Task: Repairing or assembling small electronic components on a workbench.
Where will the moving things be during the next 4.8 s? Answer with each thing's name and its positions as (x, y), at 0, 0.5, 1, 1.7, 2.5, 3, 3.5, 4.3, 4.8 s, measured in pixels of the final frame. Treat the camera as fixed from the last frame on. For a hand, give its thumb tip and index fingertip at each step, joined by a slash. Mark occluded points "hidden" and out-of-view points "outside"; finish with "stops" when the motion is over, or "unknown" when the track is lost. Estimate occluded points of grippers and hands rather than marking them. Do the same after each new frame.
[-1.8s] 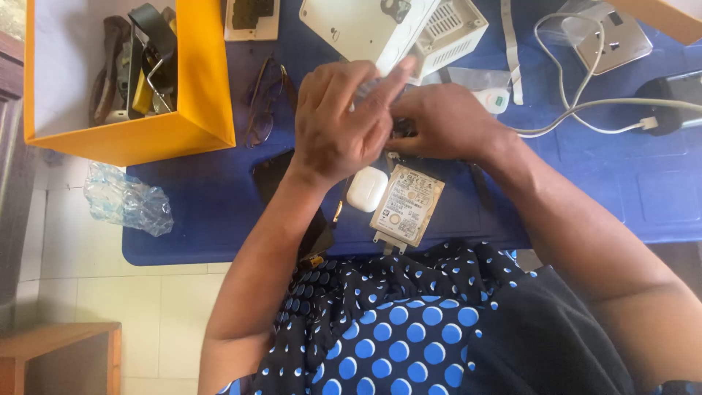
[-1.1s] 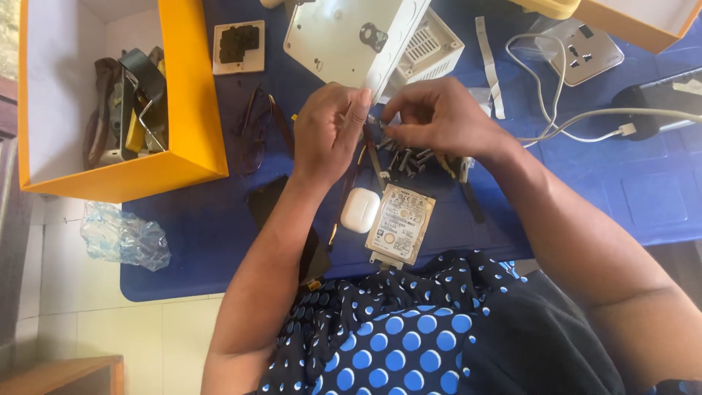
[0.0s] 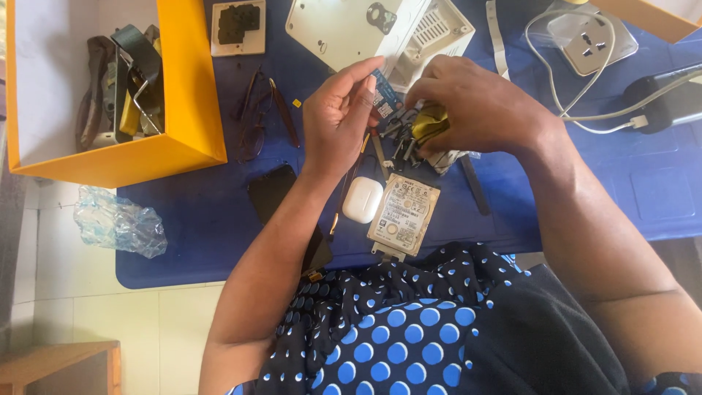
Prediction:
small blue circuit board: (385, 92) (383, 84) (370, 72) (372, 70) (379, 69) (363, 61) (361, 64) (369, 66) (374, 69)
yellow and black patterned cloth: (434, 132) (412, 98) (391, 102) (390, 101) (415, 89) (407, 96) (415, 83) (406, 76) (408, 82)
small clear plastic bag: hidden (321, 101) hidden hidden (364, 107) (366, 117) (362, 117) (367, 121) (368, 119)
left hand: (375, 84)/(383, 62) (380, 91)/(389, 67) (363, 72)/(365, 47) (369, 76)/(369, 48) (360, 72)/(363, 52) (366, 75)/(368, 43) (358, 72)/(371, 50) (378, 83)/(384, 62) (384, 89)/(388, 65)
right hand: (428, 153)/(409, 107) (420, 91)/(423, 73) (384, 113)/(384, 95) (387, 92)/(380, 79) (392, 94)/(401, 71) (394, 95)/(394, 79) (409, 77)/(403, 67) (414, 83)/(396, 60) (411, 83)/(391, 65)

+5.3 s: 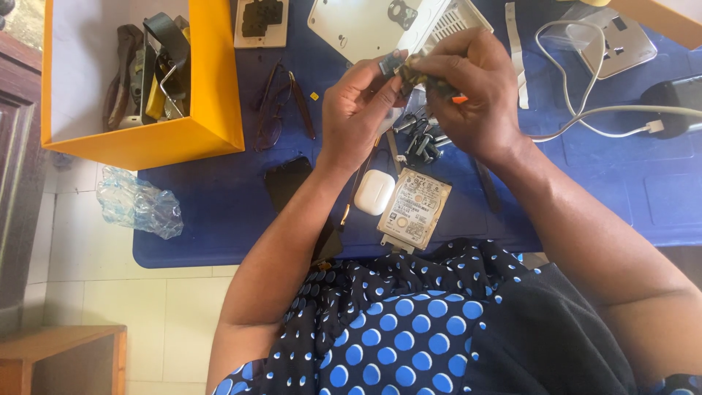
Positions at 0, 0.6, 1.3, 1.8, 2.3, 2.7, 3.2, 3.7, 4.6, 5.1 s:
yellow and black patterned cloth: (430, 82) (436, 92) (431, 89) (456, 81) (453, 90) (455, 78) (450, 96) (445, 99) (438, 105) (445, 94)
left hand: (398, 83)/(404, 55) (382, 71)/(382, 39) (383, 75)/(385, 54) (384, 78)/(386, 58) (386, 81)/(388, 62) (397, 85)/(401, 63) (396, 81)/(398, 58) (399, 83)/(400, 58) (393, 78)/(391, 55) (385, 74)/(385, 51)
right hand: (434, 86)/(422, 69) (431, 93)/(422, 82) (423, 91)/(417, 80) (455, 85)/(440, 73) (475, 71)/(437, 85) (430, 78)/(436, 58) (422, 93)/(420, 83) (419, 92)/(416, 89) (410, 101)/(411, 93) (419, 92)/(426, 88)

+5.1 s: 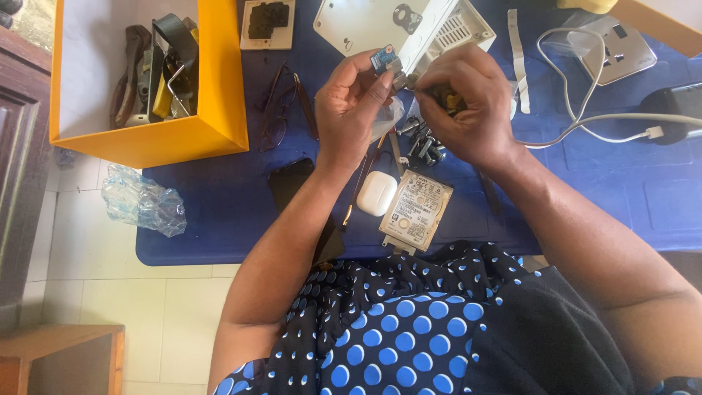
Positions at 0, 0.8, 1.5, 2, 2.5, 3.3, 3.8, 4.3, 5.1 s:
small blue circuit board: (387, 64) (401, 73) (395, 69) (401, 78) (396, 92) (386, 109) (379, 120) hidden hidden
yellow and black patterned cloth: (448, 99) (446, 98) (461, 82) (444, 98) (439, 104) (430, 114) (417, 131) (425, 126) (436, 104)
small clear plastic bag: (387, 117) (399, 114) (391, 113) (371, 102) (376, 115) (375, 125) (374, 122) (377, 122) (367, 110)
left hand: (389, 79)/(390, 56) (409, 88)/(407, 71) (397, 84)/(398, 69) (400, 91)/(405, 67) (382, 99)/(365, 83) (371, 93)/(372, 88) (368, 89)/(366, 86) (362, 79)/(361, 72) (362, 83)/(358, 57)
right hand: (422, 96)/(429, 93) (419, 93)/(431, 90) (437, 80)/(439, 67) (406, 105)/(416, 100) (407, 109)/(414, 99) (391, 126)/(385, 118) (414, 140)/(391, 122) (402, 120)/(397, 111) (414, 114)/(416, 104)

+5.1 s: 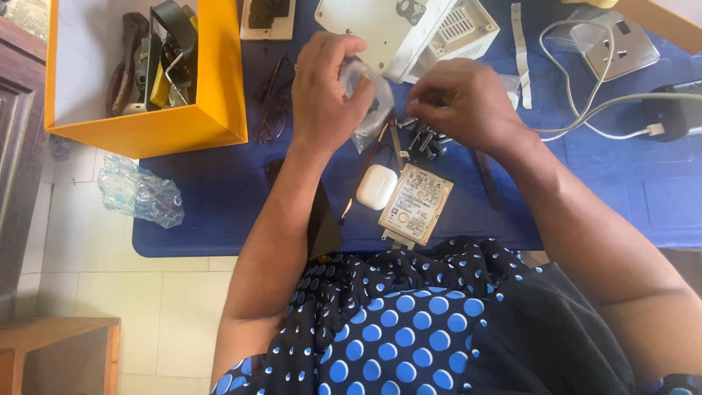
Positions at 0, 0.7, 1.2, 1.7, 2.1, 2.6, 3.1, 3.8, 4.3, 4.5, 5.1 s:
yellow and black patterned cloth: (437, 99) (448, 103) (457, 107) (448, 124) (452, 121) (459, 111) (494, 76) (475, 77) (483, 68) (488, 63) (481, 72)
small clear plastic bag: (367, 103) (375, 103) (385, 111) (371, 104) (378, 96) (384, 89) (384, 115) (388, 112) (392, 113) (401, 119) (403, 121)
small silver metal pin: hidden hidden (423, 88) (411, 88) (420, 84) (417, 78) (419, 81) (426, 86) (427, 77) (428, 68) (424, 75)
left hand: (363, 76)/(360, 50) (380, 70)/(378, 54) (416, 104)/(422, 81) (411, 99)/(406, 88) (422, 93)/(422, 77) (432, 88)/(427, 75) (436, 89)/(425, 78) (429, 96)/(425, 83) (431, 92)/(433, 71) (434, 93)/(435, 42) (434, 89)/(442, 52)
right hand: (414, 109)/(417, 99) (409, 129)/(413, 121) (432, 93)/(428, 86) (428, 90)/(422, 89) (439, 80)/(432, 84) (457, 71)/(438, 77) (469, 89)/(475, 79) (440, 90)/(449, 76) (450, 74)/(460, 60) (455, 69)/(465, 54) (445, 81)/(455, 69)

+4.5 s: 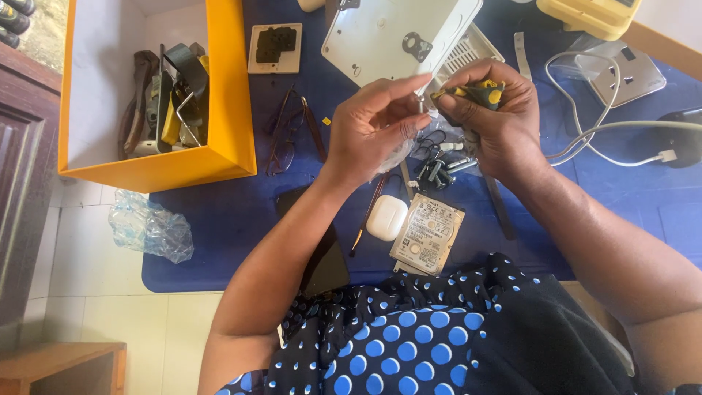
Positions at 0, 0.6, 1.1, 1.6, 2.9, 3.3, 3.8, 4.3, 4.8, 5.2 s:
yellow and black patterned cloth: (476, 97) (470, 105) (476, 97) (465, 115) (468, 118) (455, 124) (454, 130) (462, 125) (457, 134) (458, 133)
small clear plastic bag: (397, 148) (400, 149) (394, 149) (388, 148) (383, 131) (386, 134) (395, 139) stops
small silver metal pin: (421, 102) (417, 108) (419, 101) (414, 99) (432, 99) (433, 99) (439, 109) stops
left hand: (427, 124)/(427, 80) (427, 121)/(433, 88) (421, 113)/(427, 83) (412, 107)/(414, 89) (421, 113)/(421, 102) (423, 114)/(423, 102) (432, 123)/(430, 112) (430, 121)/(429, 110) (430, 121)/(424, 114) (432, 122)/(432, 109)
right hand: (446, 102)/(454, 89) (437, 113)/(446, 102) (448, 101)/(455, 89) (428, 127)/(440, 106) (492, 67)/(447, 82) (455, 97)/(443, 85) (461, 103)/(453, 99) (474, 84)/(452, 88) (455, 103)/(450, 100) (462, 90)/(449, 95)

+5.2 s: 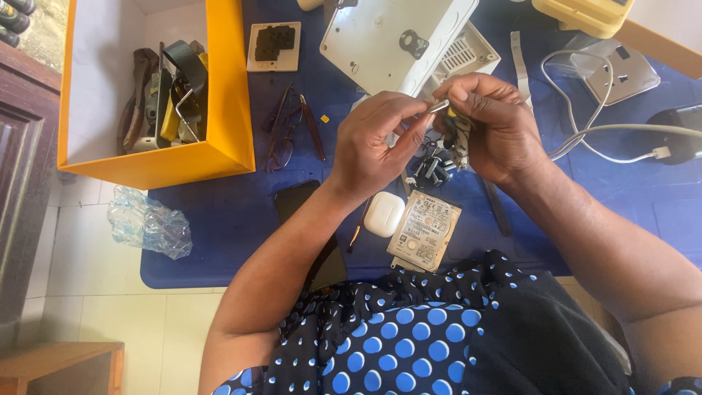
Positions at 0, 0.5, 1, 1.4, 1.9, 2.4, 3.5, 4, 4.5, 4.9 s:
yellow and black patterned cloth: (457, 132) (455, 123) (457, 135) (462, 145) (459, 132) (458, 116) (435, 99) (434, 103) (437, 96) (435, 105)
small clear plastic bag: (393, 138) (386, 136) (394, 135) (399, 134) (390, 133) (384, 133) (373, 129) (375, 136) stops
small silver metal pin: (438, 106) (434, 101) (438, 105) (441, 115) (428, 114) (427, 115) (400, 107) stops
left hand: (431, 121)/(431, 107) (425, 119)/(424, 108) (437, 129)/(428, 82) (445, 147)/(445, 91) (439, 140)/(433, 96) (436, 141)/(429, 99) (409, 132)/(398, 88) stops
right hand: (461, 88)/(448, 94) (442, 109)/(440, 94) (449, 103)/(448, 98) (450, 109)/(440, 105) (460, 107)/(445, 99) (439, 119)/(445, 106) (412, 103)/(417, 92) (409, 114)/(413, 100) (413, 102)/(422, 87) (406, 116)/(415, 105)

